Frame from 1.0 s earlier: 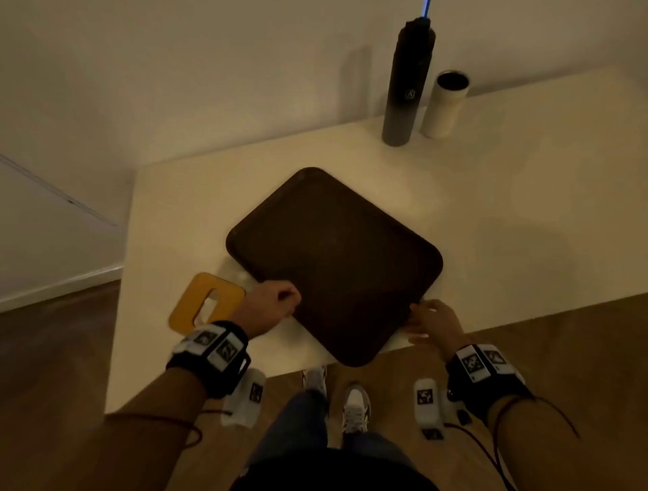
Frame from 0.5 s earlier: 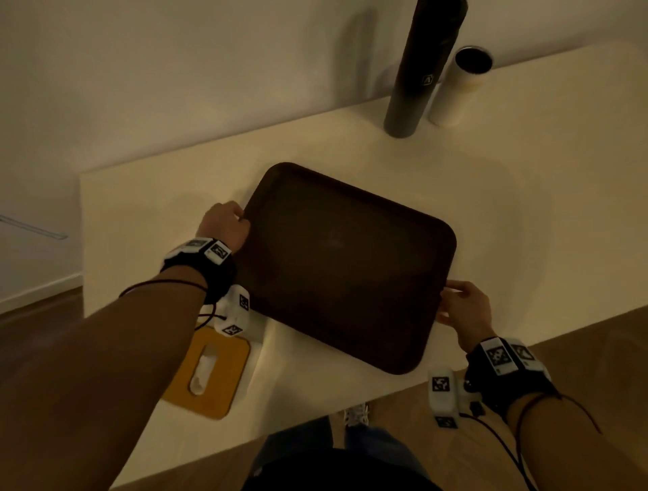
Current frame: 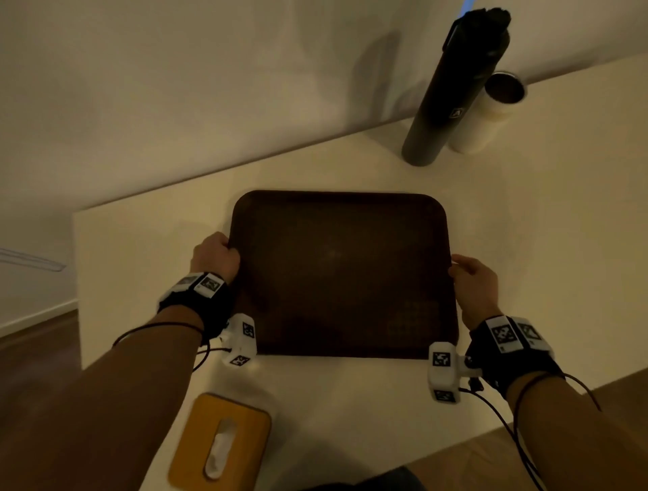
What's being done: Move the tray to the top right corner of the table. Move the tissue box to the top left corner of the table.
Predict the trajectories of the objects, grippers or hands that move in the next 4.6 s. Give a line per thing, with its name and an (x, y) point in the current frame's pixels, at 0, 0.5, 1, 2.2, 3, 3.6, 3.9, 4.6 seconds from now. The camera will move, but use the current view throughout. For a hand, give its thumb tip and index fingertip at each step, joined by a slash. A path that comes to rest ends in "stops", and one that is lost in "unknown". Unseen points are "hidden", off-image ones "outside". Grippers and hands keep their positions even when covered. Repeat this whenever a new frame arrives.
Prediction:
dark brown tray: (341, 271) (323, 234) (315, 219) (315, 211) (321, 209) stops
tissue box with orange lid: (220, 447) (220, 447) (220, 447) (220, 447) (220, 447) (210, 418) (154, 342) (97, 240)
left hand: (232, 252)/(229, 245) (218, 239)/(219, 229) (212, 227)/(211, 217) (210, 219)/(203, 216) (149, 454)/(163, 452) (152, 445)/(165, 448) (89, 349)/(106, 356) (49, 231)/(63, 239)
right hand: (454, 269)/(450, 255) (423, 202)/(423, 190) (412, 184)/(412, 173) (409, 176)/(417, 160) (284, 417)/(278, 401) (241, 407)/(239, 389) (176, 327)/(174, 324) (117, 241)/(115, 242)

